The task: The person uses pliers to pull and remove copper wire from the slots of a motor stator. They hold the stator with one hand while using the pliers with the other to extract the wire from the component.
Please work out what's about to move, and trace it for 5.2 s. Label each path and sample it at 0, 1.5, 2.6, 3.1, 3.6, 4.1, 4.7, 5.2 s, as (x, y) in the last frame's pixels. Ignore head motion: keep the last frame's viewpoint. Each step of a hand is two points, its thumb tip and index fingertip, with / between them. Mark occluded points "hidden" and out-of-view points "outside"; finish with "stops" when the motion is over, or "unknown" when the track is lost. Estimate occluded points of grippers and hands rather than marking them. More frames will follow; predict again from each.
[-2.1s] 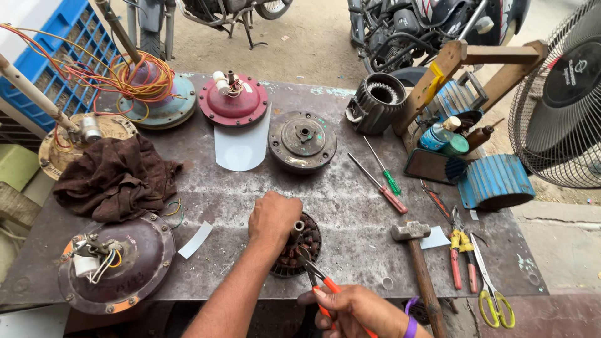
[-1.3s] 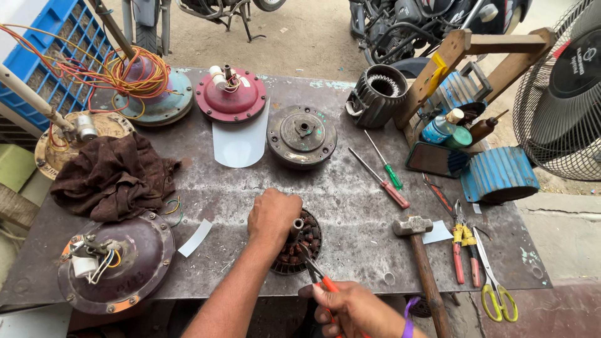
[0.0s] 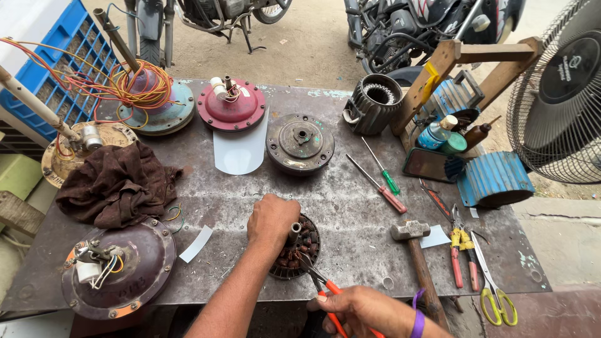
orange-handled cutting pliers: (326, 288) (332, 314) (333, 283) (331, 277) (327, 279) (331, 279) (341, 272) (339, 266)
left hand: (288, 209)/(282, 214) (293, 208)/(288, 204) (293, 201)/(284, 205) (293, 201)/(288, 205) (291, 201)/(283, 201) (287, 199)/(283, 205) (287, 200)/(278, 200) (286, 206)/(283, 206)
right hand: (320, 299)/(317, 310) (339, 337)/(330, 297) (354, 309)/(339, 305) (334, 287)/(337, 302) (321, 296)/(333, 300) (332, 298)/(332, 308) (339, 283)/(344, 302) (342, 277)/(350, 295)

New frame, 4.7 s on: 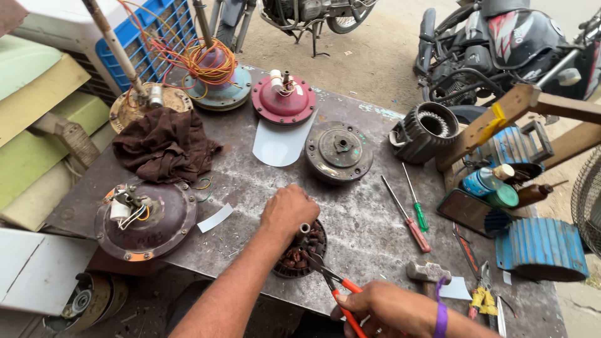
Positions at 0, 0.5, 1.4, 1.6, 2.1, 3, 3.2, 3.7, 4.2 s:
orange-handled cutting pliers: (342, 288) (341, 282) (331, 281) (330, 282) (332, 316) (345, 292) (344, 296) (345, 301) (347, 306)
round stator with copper windings: (299, 248) (300, 247) (300, 247) (299, 246) (298, 252) (313, 252) (314, 250) (312, 252) (315, 247)
left hand: (309, 202)/(301, 200) (306, 207)/(303, 206) (308, 203)/(299, 201) (308, 203)/(300, 203) (322, 215)/(318, 211) (323, 212)/(315, 210) (324, 210)/(316, 210) (317, 212)/(314, 216) (321, 208)/(314, 209)
right hand: (336, 298)/(337, 319) (341, 293)/(344, 315) (329, 288)/(329, 310) (328, 290)/(325, 309) (330, 313)/(332, 318) (339, 308)/(351, 319) (335, 312)/(345, 324) (318, 317)/(322, 322) (341, 322)/(343, 330)

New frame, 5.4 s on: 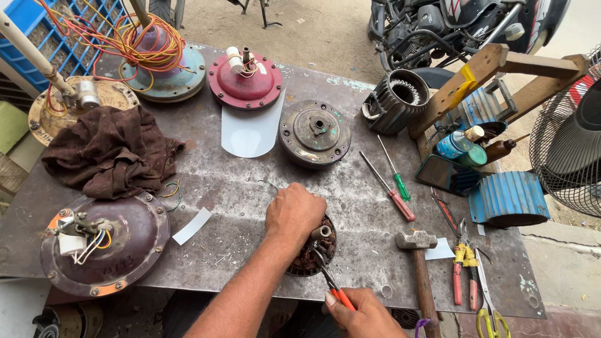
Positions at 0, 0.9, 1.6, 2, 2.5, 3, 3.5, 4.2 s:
orange-handled cutting pliers: (338, 292) hidden hidden hidden outside (337, 318) (329, 313) (317, 316)
round stator with copper windings: (310, 246) (321, 252) (325, 255) (317, 260) (319, 257) (324, 251) (317, 249) (319, 248)
left hand: (312, 204)/(305, 207) (329, 265)/(332, 220) (333, 250)/(330, 226) (330, 278)/(318, 231) (328, 271)/(314, 226) (302, 285)/(324, 222) (311, 287)/(327, 228) (313, 287)/(333, 234)

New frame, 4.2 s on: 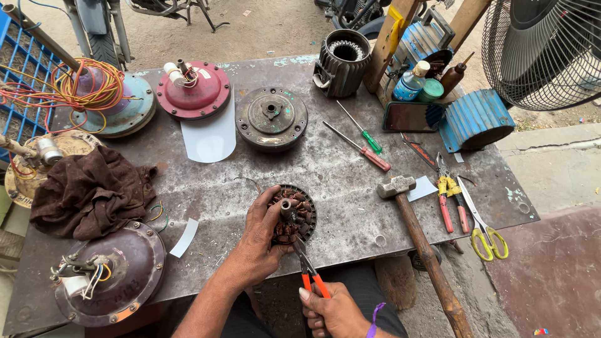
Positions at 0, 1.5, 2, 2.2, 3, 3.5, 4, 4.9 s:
orange-handled cutting pliers: (312, 277) (321, 279) (315, 270) (313, 271) (321, 276) (326, 266) (326, 262) (328, 271)
left hand: (295, 252)/(297, 200) (294, 251)/(289, 199) (292, 251)/(288, 198) (291, 252)/(287, 201) (289, 252)/(286, 197) (299, 229)/(289, 199) (293, 224)/(288, 203) (286, 218)/(293, 205)
right hand: (301, 292)/(309, 300) (319, 304)/(314, 306) (311, 277)/(308, 298) (310, 282)/(307, 299) (319, 292)/(327, 294) (326, 291)/(322, 295) (320, 278)/(333, 292) (324, 290)/(333, 300)

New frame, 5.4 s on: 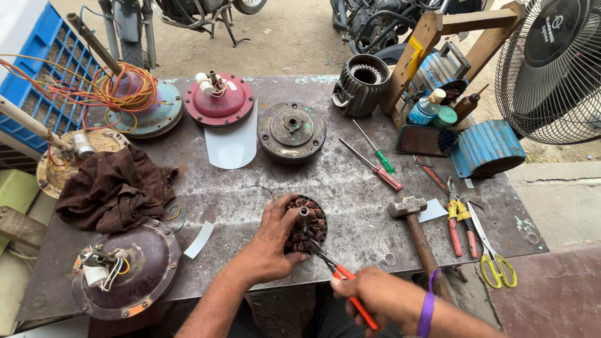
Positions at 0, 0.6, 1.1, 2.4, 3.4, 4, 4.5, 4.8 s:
orange-handled cutting pliers: (340, 271) (339, 283) (341, 267) (331, 276) (334, 278) (329, 278) (333, 276) (333, 276)
right hand: (335, 283)/(344, 305) (329, 295)/(343, 307) (335, 274)/(346, 299) (322, 287)/(330, 305) (322, 292)/(335, 305) (319, 289)/(320, 303) (324, 285)/(331, 304) (329, 284)/(338, 293)

